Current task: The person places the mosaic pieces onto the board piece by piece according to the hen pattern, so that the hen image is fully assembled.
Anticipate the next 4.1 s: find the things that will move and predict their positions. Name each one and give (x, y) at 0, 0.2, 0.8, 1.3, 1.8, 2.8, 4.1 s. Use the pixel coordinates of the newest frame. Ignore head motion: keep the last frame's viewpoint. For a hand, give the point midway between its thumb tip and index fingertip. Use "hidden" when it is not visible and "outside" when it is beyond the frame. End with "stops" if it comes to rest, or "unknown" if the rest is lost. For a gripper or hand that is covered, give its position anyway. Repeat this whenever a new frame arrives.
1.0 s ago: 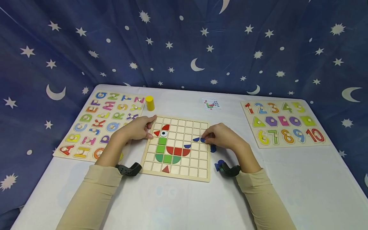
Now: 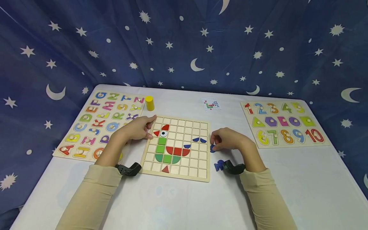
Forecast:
blue semicircle mosaic piece: (212, 148) (212, 148) (212, 148) (212, 146) (212, 144) (206, 142) (196, 146)
right hand: (212, 148) (212, 148) (213, 146) (212, 148) (212, 147) (204, 141) (196, 147)

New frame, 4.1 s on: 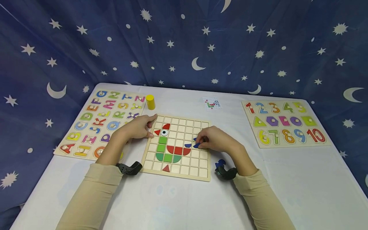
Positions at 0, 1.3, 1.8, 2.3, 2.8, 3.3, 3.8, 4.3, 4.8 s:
blue semicircle mosaic piece: (216, 148) (216, 148) (216, 148) (216, 148) (216, 148) (216, 148) (217, 146) (214, 143) (204, 146)
right hand: (197, 146) (196, 146) (203, 140) (203, 140) (198, 139) (210, 141) (217, 148) (214, 145) (204, 148)

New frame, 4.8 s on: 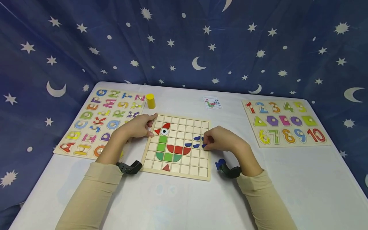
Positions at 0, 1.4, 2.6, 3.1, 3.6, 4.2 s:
blue semicircle mosaic piece: (222, 161) (222, 161) (220, 151) (220, 149) (212, 144) (200, 150)
right hand: (204, 148) (211, 149) (216, 149) (216, 147) (208, 141) (199, 149)

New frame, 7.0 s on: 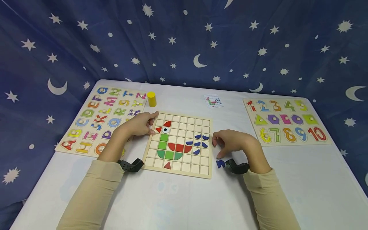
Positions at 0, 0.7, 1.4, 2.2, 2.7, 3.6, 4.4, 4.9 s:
blue semicircle mosaic piece: (223, 163) (217, 148) (214, 142) (208, 143) (205, 152) stops
blue semicircle mosaic piece: (219, 164) (219, 164) (219, 164) (219, 164) (219, 164) (219, 164) (219, 165) (222, 154)
right hand: (216, 152) (216, 144) (216, 144) (207, 144) (204, 151) (205, 153) (217, 156) (220, 150)

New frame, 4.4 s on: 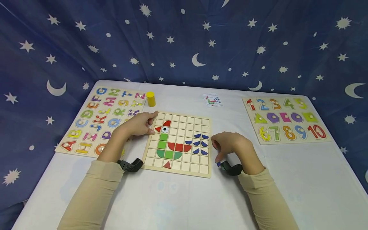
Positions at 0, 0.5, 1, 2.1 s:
blue semicircle mosaic piece: (219, 164) (222, 153) (222, 150) hidden

